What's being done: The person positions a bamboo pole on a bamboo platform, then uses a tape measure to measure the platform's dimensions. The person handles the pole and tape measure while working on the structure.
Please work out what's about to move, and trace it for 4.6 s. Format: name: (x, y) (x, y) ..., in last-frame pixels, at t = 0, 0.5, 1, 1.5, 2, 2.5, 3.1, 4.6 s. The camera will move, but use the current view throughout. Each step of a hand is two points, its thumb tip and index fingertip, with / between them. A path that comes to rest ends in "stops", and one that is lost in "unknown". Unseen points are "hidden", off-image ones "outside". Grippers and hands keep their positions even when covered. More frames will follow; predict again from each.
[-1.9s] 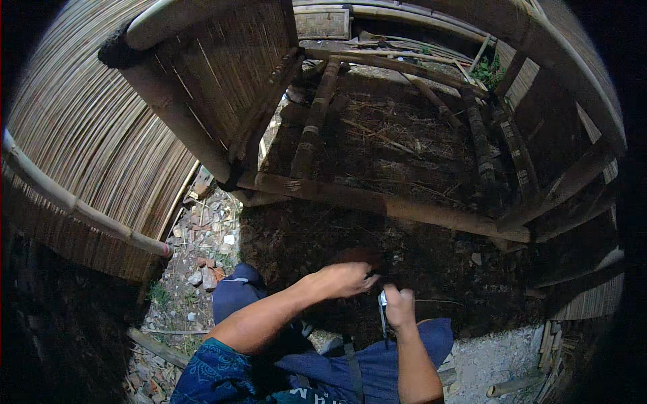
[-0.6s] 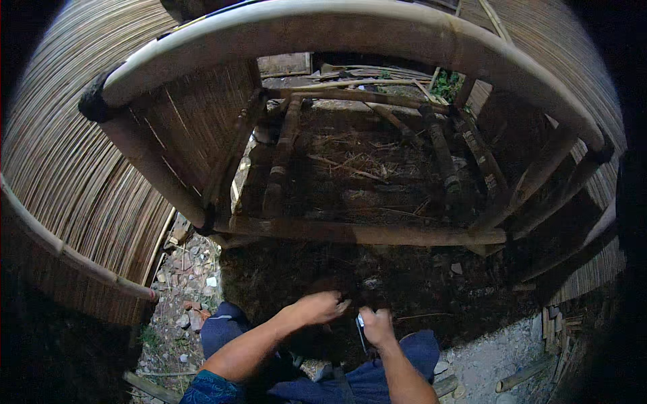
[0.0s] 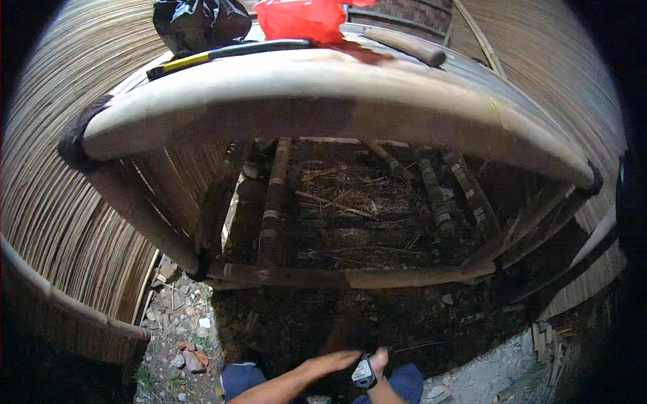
tape measure with white label: (364, 374) (263, 397) (161, 370) (124, 277) (152, 204) (110, 240) (121, 245) (136, 256)
left hand: (360, 353)/(362, 350) (244, 355)/(259, 370) (142, 311)/(161, 327) (128, 184)/(125, 197) (161, 145)/(117, 141) (141, 181)/(126, 152) (148, 184)/(134, 156) (158, 190)/(140, 163)
right hand: (374, 345)/(363, 335) (368, 397)/(376, 386) (443, 383)/(464, 367) (469, 320)/(484, 306) (428, 121)/(442, 98) (438, 114)/(461, 104) (452, 117)/(476, 110) (449, 121)/(470, 121)

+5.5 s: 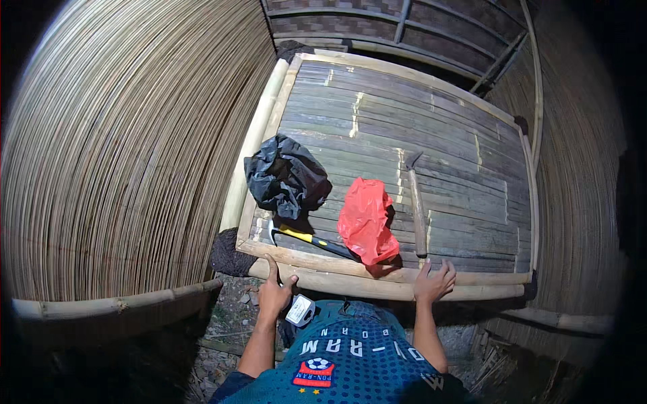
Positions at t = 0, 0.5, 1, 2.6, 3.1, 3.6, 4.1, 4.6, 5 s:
tape measure with white label: (300, 310) (301, 310) (300, 311) (293, 308) (289, 306) (287, 305) (286, 304) (285, 305) (292, 309)
left hand: (296, 279)/(265, 253) (296, 281)/(267, 254) (296, 281)/(265, 254) (288, 279)/(263, 251) stops

